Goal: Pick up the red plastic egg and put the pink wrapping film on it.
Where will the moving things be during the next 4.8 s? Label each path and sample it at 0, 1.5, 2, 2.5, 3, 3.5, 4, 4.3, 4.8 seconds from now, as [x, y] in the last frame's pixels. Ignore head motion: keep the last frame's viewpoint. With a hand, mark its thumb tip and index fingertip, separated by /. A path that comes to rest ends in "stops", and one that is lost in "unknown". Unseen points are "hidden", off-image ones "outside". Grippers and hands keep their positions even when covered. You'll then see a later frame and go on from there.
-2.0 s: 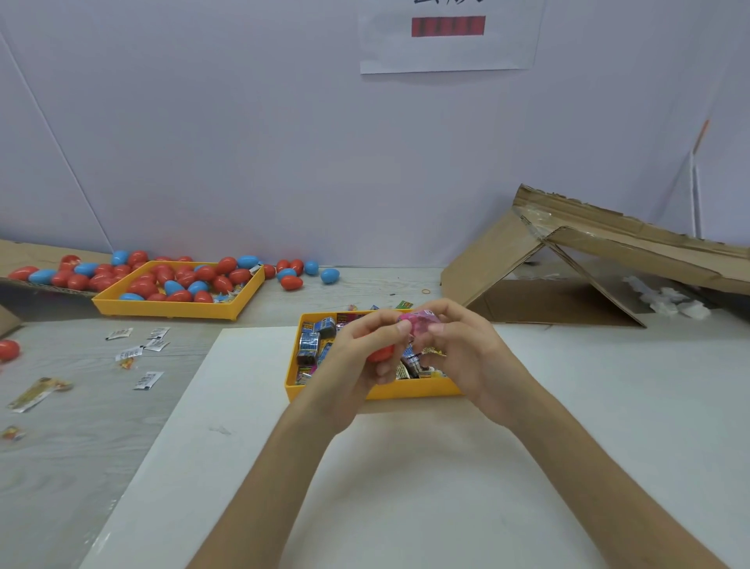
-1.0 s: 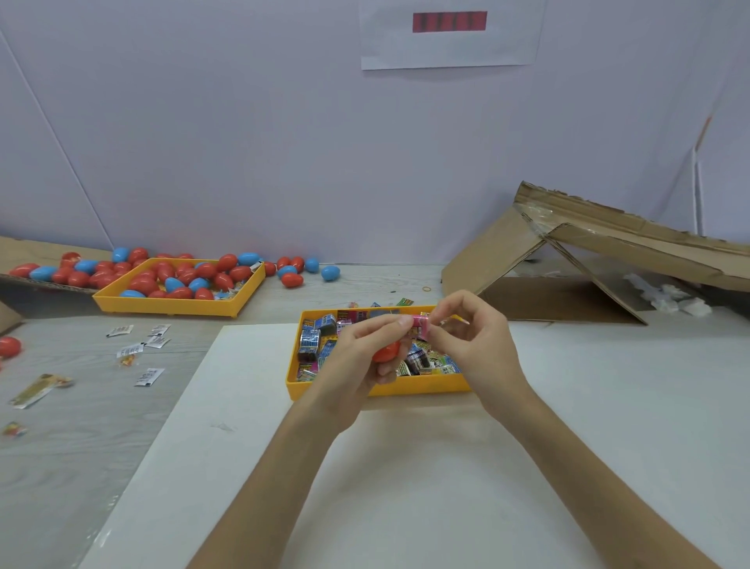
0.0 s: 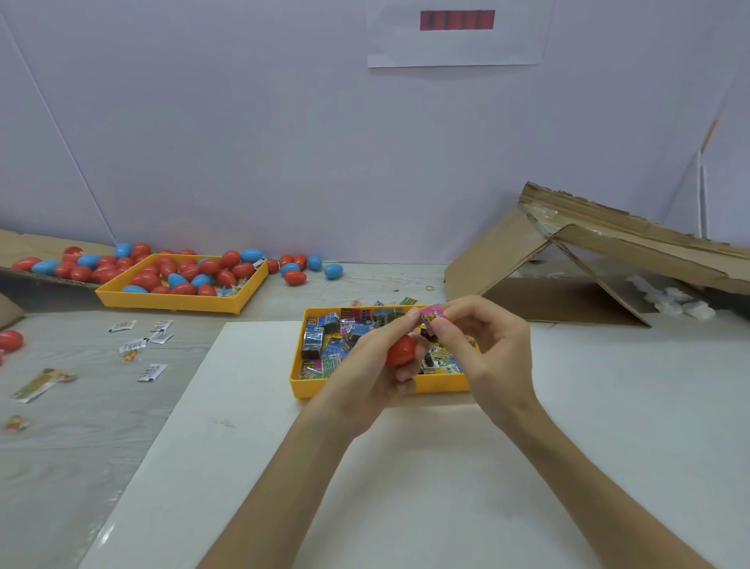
red plastic egg: [401, 350] [384, 345] [390, 343] [384, 304] [398, 304] [397, 303] [394, 306] [388, 300] [394, 307]
pink wrapping film: [431, 314] [427, 322] [435, 312] [446, 294] [432, 305] [423, 304] [420, 305] stops
left hand: [425, 311]/[431, 333] [395, 302]/[419, 323] [404, 320]/[436, 310] [372, 292]/[393, 280] [398, 310]/[389, 272] [392, 306]/[386, 280] [397, 311]/[390, 282] [390, 304]/[383, 279] [399, 313]/[393, 290]
right hand: [435, 319]/[434, 323] [451, 326]/[427, 317] [457, 315]/[435, 302] [464, 301]/[448, 285] [448, 307]/[434, 294] [444, 313]/[430, 289] [444, 320]/[426, 302] [439, 321]/[423, 301] [437, 322]/[420, 301]

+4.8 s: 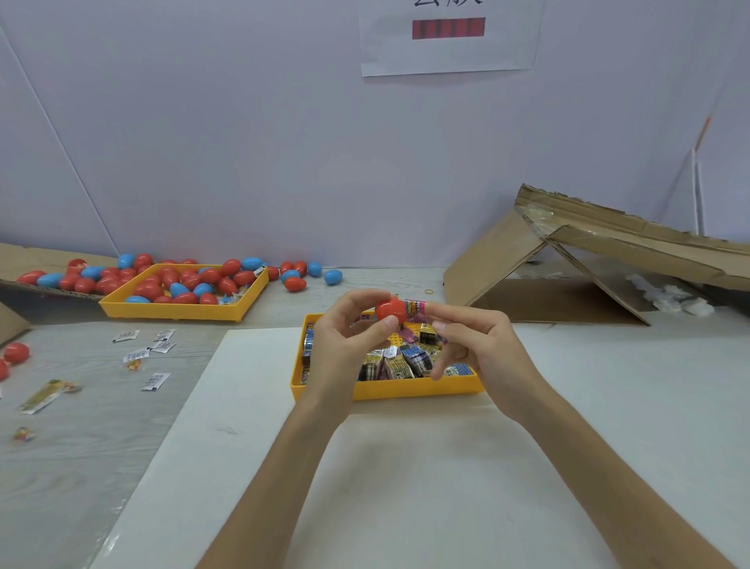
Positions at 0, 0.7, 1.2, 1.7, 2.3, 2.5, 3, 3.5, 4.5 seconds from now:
red plastic egg: [391, 311] [383, 314] [388, 315] [384, 313] [402, 317] [404, 316] [408, 319] stops
left hand: [397, 317]/[391, 294] [393, 315]/[386, 298] [396, 316]/[393, 302] [392, 314]/[388, 300] [413, 316]/[408, 300] [415, 316]/[407, 297] [425, 322]/[414, 301] [422, 322]/[411, 302] [397, 313]/[405, 299]
right hand: [435, 326]/[417, 305] [424, 333]/[407, 311] [449, 334]/[413, 315] [424, 323]/[418, 316] [434, 316]/[420, 302] [437, 316]/[422, 303] [431, 316]/[414, 305] [427, 315]/[413, 307] [419, 320]/[423, 300]

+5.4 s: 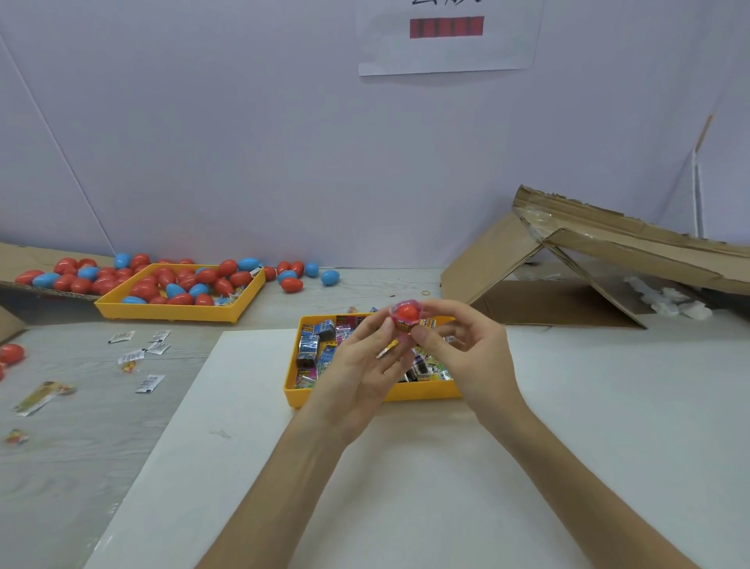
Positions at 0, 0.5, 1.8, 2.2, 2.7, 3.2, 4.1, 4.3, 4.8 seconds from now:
red plastic egg: [407, 313] [404, 322] [420, 333] [423, 331] [428, 348] [421, 335] [409, 317] [422, 327] [420, 329]
pink wrapping film: [407, 312] [410, 322] [422, 331] [420, 337] [428, 342] [418, 337] [418, 317] [430, 329] [426, 328]
left hand: [398, 317]/[412, 302] [399, 314]/[419, 311] [417, 338]/[425, 303] [430, 348]/[423, 291] [442, 358]/[432, 304] [422, 340]/[432, 301] [402, 310]/[422, 294] [417, 322]/[432, 301] [411, 331]/[425, 304]
right hand: [412, 326]/[413, 302] [410, 332]/[411, 308] [430, 317]/[414, 308] [433, 317]/[413, 305] [433, 320]/[434, 328] [432, 320]/[416, 312] [432, 311]/[417, 299] [436, 304]/[421, 310] [437, 307]/[420, 311]

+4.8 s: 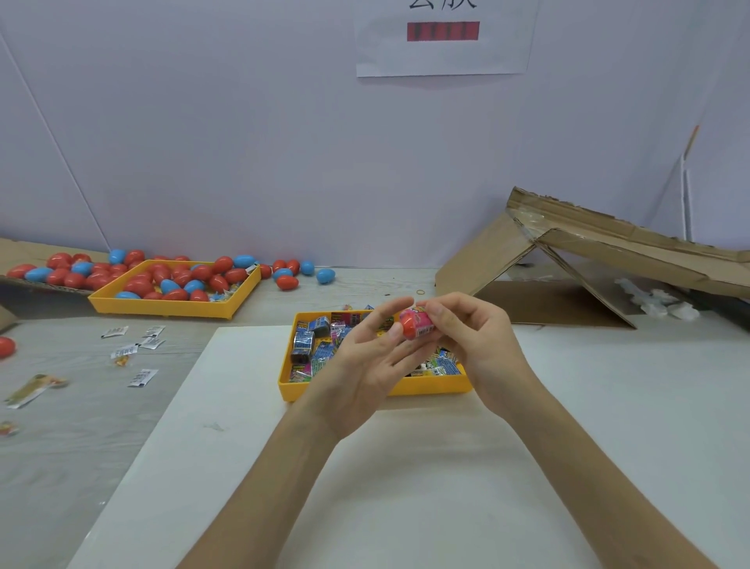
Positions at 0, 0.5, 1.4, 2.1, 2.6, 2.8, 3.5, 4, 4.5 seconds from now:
pink wrapping film: [420, 323] [429, 329] [414, 314] [429, 325] [422, 313] [407, 311] [409, 322] stops
left hand: [405, 325]/[419, 299] [413, 332]/[422, 306] [395, 316]/[411, 295] [411, 328]/[423, 304] [411, 320]/[415, 300] [409, 322]/[404, 299] [422, 335]/[410, 304] [398, 316]/[401, 306] [398, 319]/[405, 314]
right hand: [430, 302]/[414, 306] [432, 312]/[425, 322] [424, 313]/[416, 291] [438, 305]/[420, 310] [439, 298]/[416, 298] [423, 309]/[411, 299] [413, 322]/[407, 305] [418, 319]/[415, 299] [422, 328]/[423, 316]

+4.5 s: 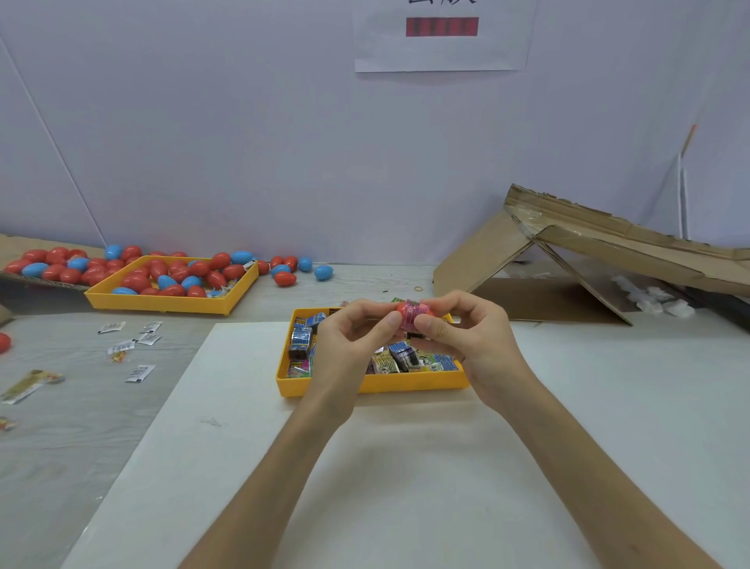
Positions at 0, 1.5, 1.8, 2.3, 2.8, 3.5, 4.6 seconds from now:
red plastic egg: [414, 314] [406, 312] [407, 314] [405, 315] [405, 315] [407, 314] [417, 299]
pink wrapping film: [409, 314] [399, 312] [401, 312] [399, 315] [399, 317] [401, 314] [414, 296]
left hand: [396, 315]/[403, 309] [394, 309]/[394, 293] [391, 310]/[394, 300] [388, 306]/[393, 295] [390, 304]/[402, 296] [397, 308]/[406, 310] [355, 295]/[365, 293]
right hand: [420, 323]/[421, 312] [402, 330]/[412, 293] [409, 323]/[415, 310] [410, 322]/[416, 315] [411, 319]/[415, 313] [406, 327]/[404, 300] [425, 300]/[413, 289]

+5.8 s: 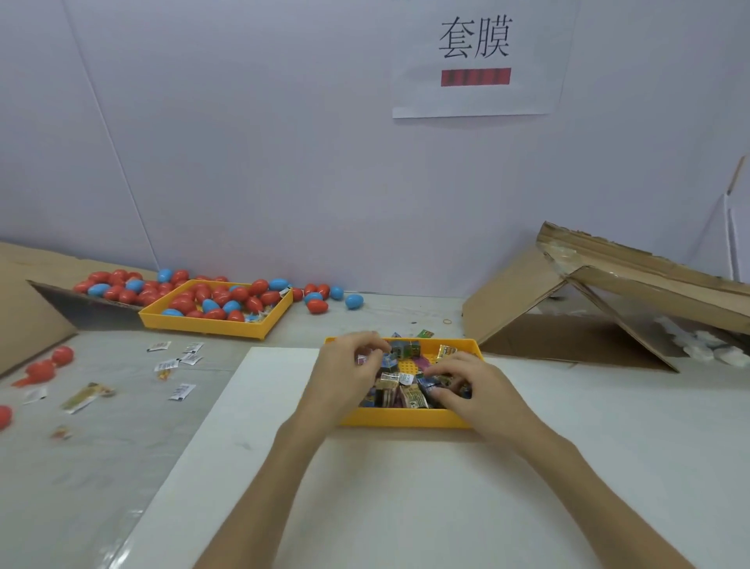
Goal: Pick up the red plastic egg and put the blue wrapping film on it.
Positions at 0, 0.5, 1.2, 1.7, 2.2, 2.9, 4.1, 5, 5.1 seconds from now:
red plastic egg: [236, 317] [288, 320] [367, 325] [395, 371] [408, 380] [396, 361] [405, 359] [432, 381] [430, 382]
blue wrapping film: [427, 384] [426, 387] [427, 386] [428, 384] [430, 389] [451, 359] [438, 358] [454, 365] [450, 360]
left hand: [377, 348]/[392, 348] [253, 307]/[247, 315] [364, 320]/[384, 320] [410, 372]/[421, 362] [418, 376]/[431, 367] [414, 354]/[424, 359] [428, 346]/[435, 352] [447, 363]/[447, 382] [453, 367]/[446, 385]
right hand: [430, 388]/[421, 378] [430, 391]/[424, 386] [432, 391]/[425, 386] [433, 394]/[429, 388] [436, 400]/[437, 393] [457, 350]/[450, 355] [434, 373]/[443, 365] [458, 356]/[443, 346] [457, 356]/[444, 346]

